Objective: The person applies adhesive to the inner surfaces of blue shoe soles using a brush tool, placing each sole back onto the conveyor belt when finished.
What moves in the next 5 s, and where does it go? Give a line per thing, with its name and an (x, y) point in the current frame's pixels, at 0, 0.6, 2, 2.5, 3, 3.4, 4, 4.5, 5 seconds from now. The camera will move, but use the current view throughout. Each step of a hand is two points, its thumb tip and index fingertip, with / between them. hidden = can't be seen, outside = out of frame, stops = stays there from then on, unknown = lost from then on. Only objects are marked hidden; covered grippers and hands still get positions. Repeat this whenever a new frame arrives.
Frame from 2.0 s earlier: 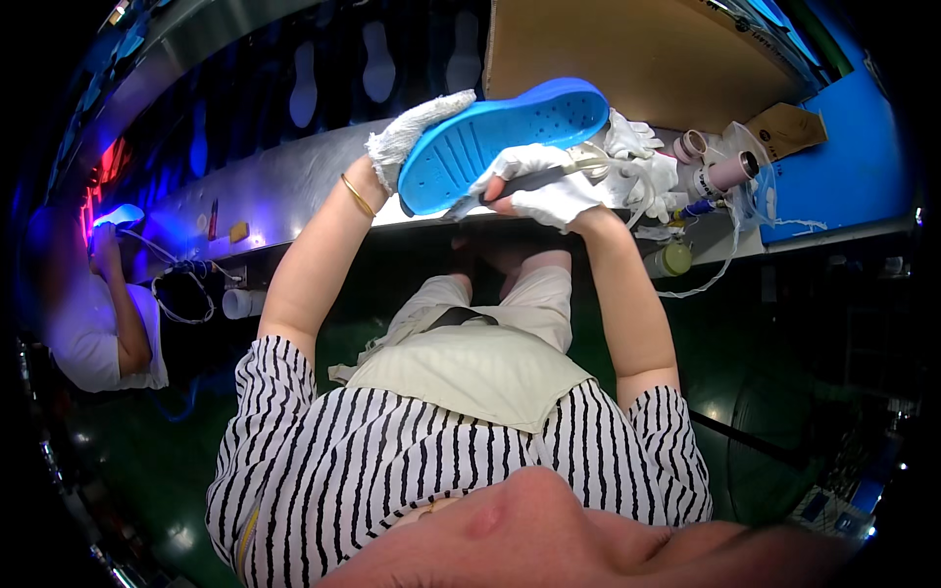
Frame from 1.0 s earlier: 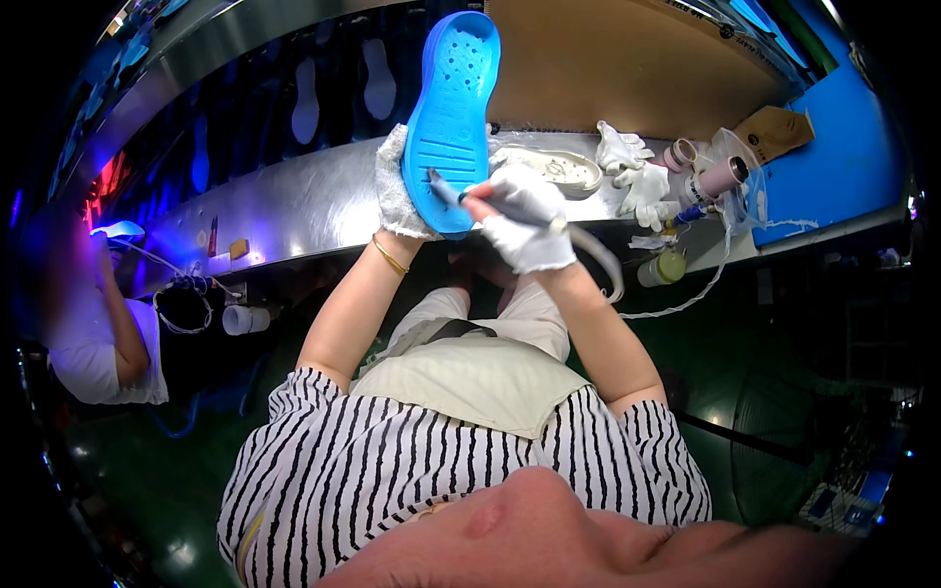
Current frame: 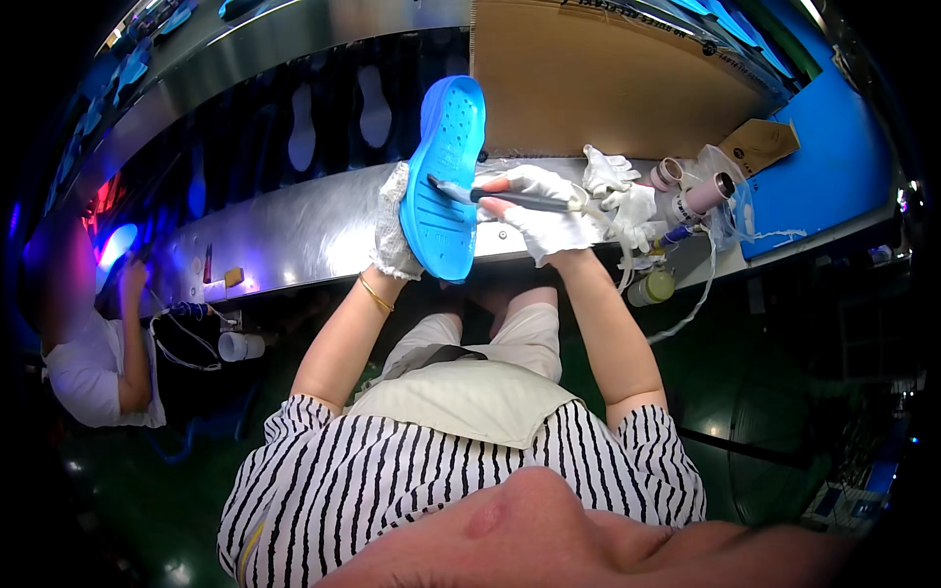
black adhesive brush with hose: (512, 198) (605, 206) (551, 201) (566, 223) (503, 198) (477, 250) (515, 279) (491, 275) (486, 273)
blue shoe sole: (444, 176) (434, 49) outside outside hidden hidden hidden hidden hidden
blue shoe sole: hidden hidden outside (403, 281) (460, 258) (447, 255) (449, 271) (400, 198) (367, 159)
left hand: (399, 164)/(451, 164) (360, 16)/(465, 27) outside (342, 167)/(419, 161) (386, 193)/(446, 174) (376, 192)/(444, 185) (395, 243)/(456, 243) (333, 200)/(424, 165) (286, 187)/(399, 116)
right hand: (485, 206)/(489, 193) (576, 205)/(583, 193) (529, 206)/(533, 191) (543, 220)/(557, 209) (471, 194)/(488, 182) (450, 243)/(457, 224) (484, 287)/(492, 271) (460, 285)/(462, 270) (459, 280)/(460, 267)

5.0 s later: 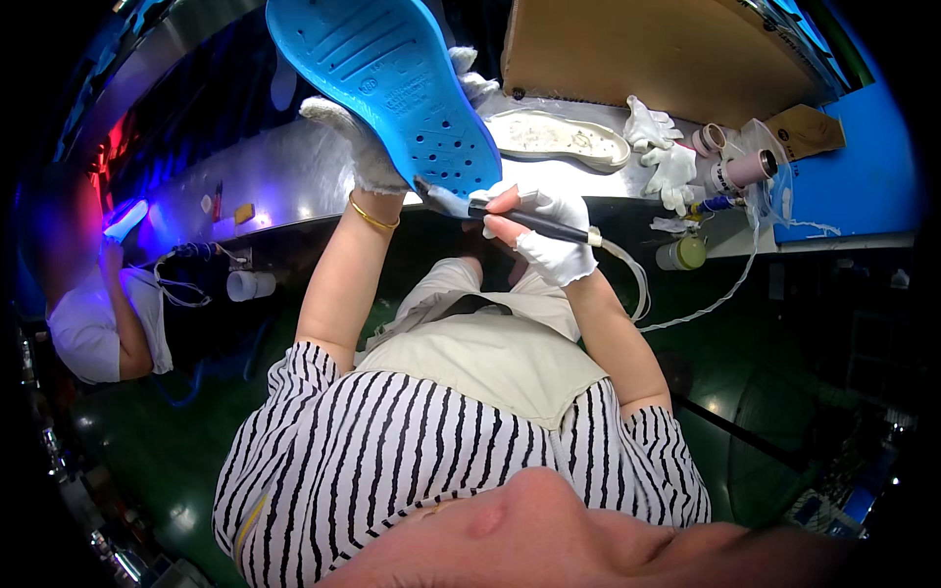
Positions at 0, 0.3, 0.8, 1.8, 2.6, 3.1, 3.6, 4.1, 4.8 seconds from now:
black adhesive brush with hose: (522, 219) (530, 197) (519, 197) (581, 148) (530, 172) (521, 211) (562, 158) (535, 193) (529, 200)
blue shoe sole: (394, 85) (429, 86) (495, 104) (403, 46) (484, 177) (451, 138) (466, 114) (462, 78) (464, 68)
left hand: (299, 116)/(433, 40) (305, 91)/(462, 29) (491, 57)/(507, 68) (334, 18)/(408, 0) (433, 123)/(489, 123) (389, 95)/(464, 92) (380, 99)/(484, 84) (378, 96)/(464, 70) (369, 56)/(484, 37)
right hand: (492, 225)/(493, 210) (508, 207)/(506, 197) (499, 210)/(493, 203) (550, 159)/(560, 142) (503, 165)/(511, 147) (491, 220)/(494, 202) (532, 156)/(538, 145) (504, 191)/(509, 181) (496, 207)/(497, 194)

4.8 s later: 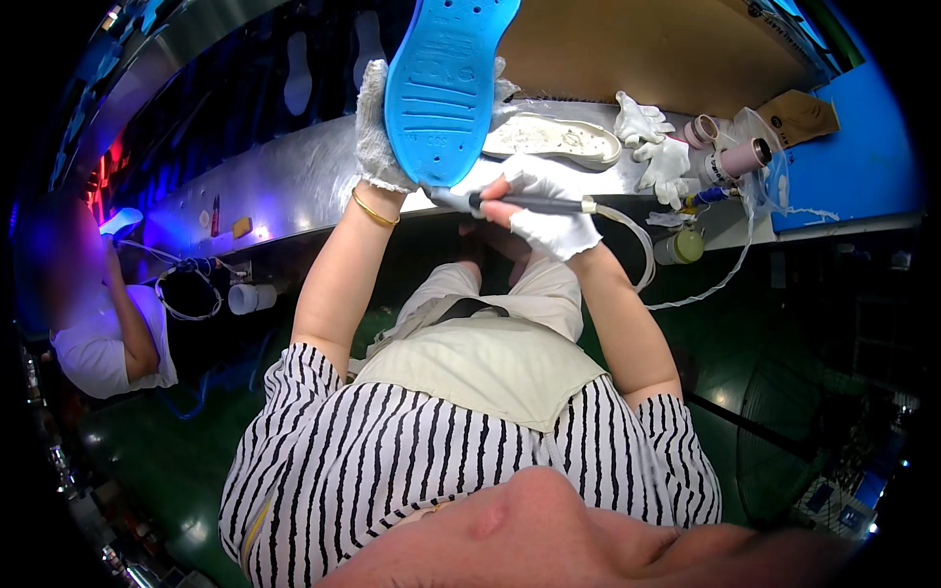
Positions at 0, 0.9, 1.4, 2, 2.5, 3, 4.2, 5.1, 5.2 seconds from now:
black adhesive brush with hose: (518, 201) (538, 157) (513, 203) (560, 129) (589, 67) (592, 153) (592, 152) (516, 134) (502, 160)
blue shoe sole: (445, 73) (519, 121) (475, 86) (486, 106) (508, 110) (486, 53) outside stops
blue shoe sole: hidden hidden hidden hidden hidden hidden outside (475, 202) (480, 202)
left hand: (352, 67)/(464, 42) (496, 76)/(511, 105) (411, 73)/(491, 74) (427, 100)/(483, 96) (449, 89)/(517, 97) (429, 22)/(500, 41) unknown
right hand: (485, 211)/(486, 198) (515, 180)/(511, 173) (480, 213)/(478, 201) (511, 130)/(515, 126) (558, 63)/(563, 57) (573, 145)/(573, 137) (567, 150)/(573, 137) (482, 132)/(498, 119) (468, 151)/(486, 136)

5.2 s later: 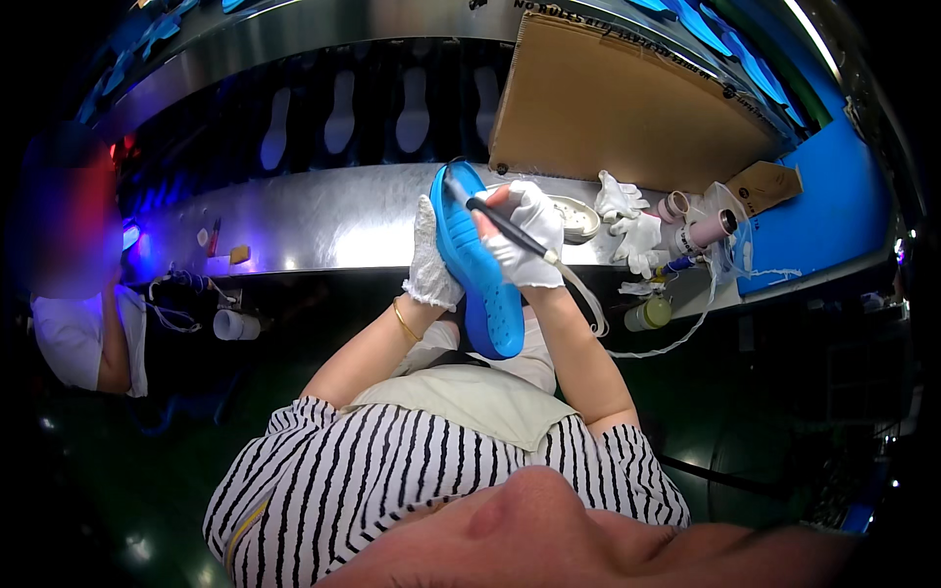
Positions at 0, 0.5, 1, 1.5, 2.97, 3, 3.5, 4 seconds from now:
black adhesive brush with hose: (503, 225) (507, 248) (519, 286) (513, 257) (517, 243) (514, 239) (522, 232) (534, 234)
blue shoe sole: (476, 262) (455, 260) (459, 276) (426, 182) (477, 181) (476, 181) (463, 178) (423, 223)
left hand: (415, 198)/(469, 188) (397, 193)/(460, 192) (420, 241)/(472, 250) (360, 178)/(464, 160) (492, 131)/(500, 144) (494, 129)/(502, 143) (481, 127)/(483, 141) (403, 174)/(457, 190)
right hand: (475, 215)/(493, 203) (478, 250)/(489, 233) (493, 292)/(500, 279) (484, 265)/(489, 251) (495, 260)/(492, 250) (496, 255)/(494, 245) (505, 246)/(505, 239) (511, 233)/(522, 221)

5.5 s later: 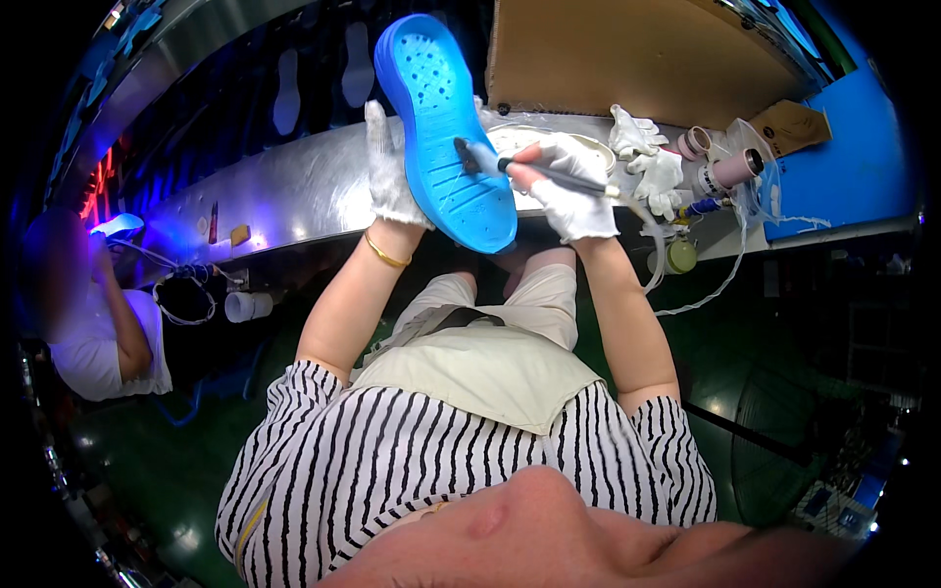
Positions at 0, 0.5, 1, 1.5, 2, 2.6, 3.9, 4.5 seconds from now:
black adhesive brush with hose: (544, 172) (532, 194) (511, 209) (527, 197) (523, 188) (545, 173) (566, 129) (554, 132)
blue shoe sole: (444, 135) (442, 94) (435, 87) (446, 84) (504, 129) (506, 128) (501, 136) (479, 131)
left hand: (364, 109)/(454, 89) (363, 116)/(449, 85) (357, 99)/(446, 73) (366, 78)/(469, 64) (462, 84)/(484, 110) (453, 86)/(491, 114) (448, 122)/(500, 125) (432, 109)/(491, 116)
right hand: (511, 176)/(516, 163) (501, 197)/(507, 187) (483, 223)/(486, 208) (497, 207)/(504, 191) (504, 211)/(498, 201) (517, 190)/(519, 173) (527, 115)/(537, 109) (524, 137)/(529, 122)

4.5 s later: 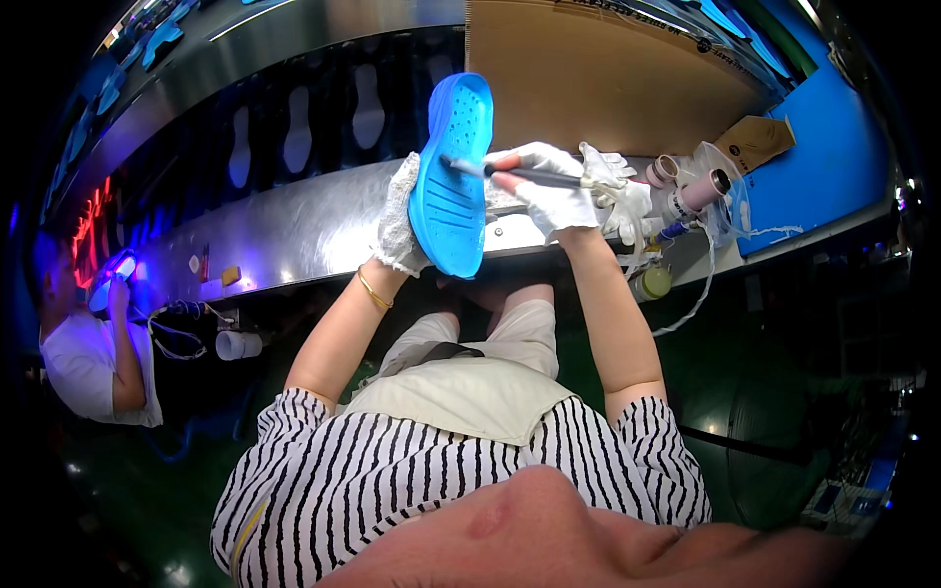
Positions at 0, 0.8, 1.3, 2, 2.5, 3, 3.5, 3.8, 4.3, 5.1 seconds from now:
black adhesive brush with hose: (522, 173) (538, 171) (614, 188) (547, 192) (529, 200) (502, 199) (487, 215) (470, 244) (487, 287) (485, 241)
blue shoe sole: (451, 176) (455, 128) outside outside outside hidden hidden hidden hidden hidden
blue shoe sole: hidden outside outside outside (314, 201) (434, 262) (445, 250) (426, 248) (441, 260) (357, 165)
left hand: (410, 157)/(465, 161) (385, 104)/(463, 113) outside outside (211, 62)/(246, 109) (355, 192)/(435, 179) (376, 196)/(437, 183) (356, 191)/(423, 183) (386, 233)/(445, 232) (284, 190)/(388, 118)
right hand: (495, 179)/(498, 165) (504, 176)/(513, 155) (593, 192)/(606, 175) (520, 195)/(526, 177) (506, 203)/(519, 189) (473, 199)/(490, 185) (457, 213)/(469, 196) (444, 250)/(450, 231) (467, 286)/(472, 274) (455, 255)/(459, 241)

